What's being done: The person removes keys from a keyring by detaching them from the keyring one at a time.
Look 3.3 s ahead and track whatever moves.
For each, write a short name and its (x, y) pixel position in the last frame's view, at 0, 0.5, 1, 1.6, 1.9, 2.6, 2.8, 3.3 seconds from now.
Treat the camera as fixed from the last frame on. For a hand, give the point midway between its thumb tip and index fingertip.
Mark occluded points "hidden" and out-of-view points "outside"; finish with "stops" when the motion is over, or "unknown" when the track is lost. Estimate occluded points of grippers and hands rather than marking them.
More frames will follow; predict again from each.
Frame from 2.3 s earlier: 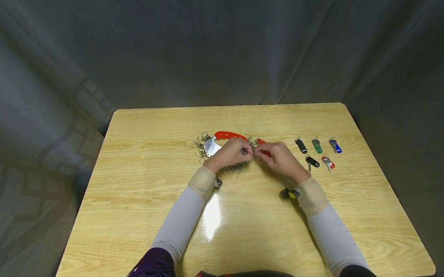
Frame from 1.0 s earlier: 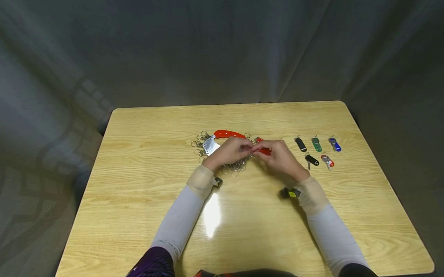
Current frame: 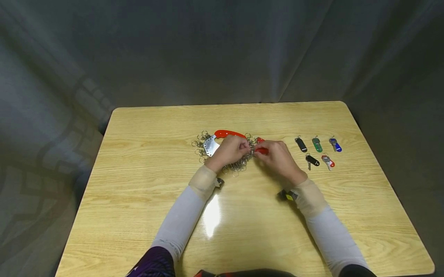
right hand: (257, 152) (262, 151) (260, 151) (260, 151) (262, 150) (256, 155) (260, 155) (270, 155)

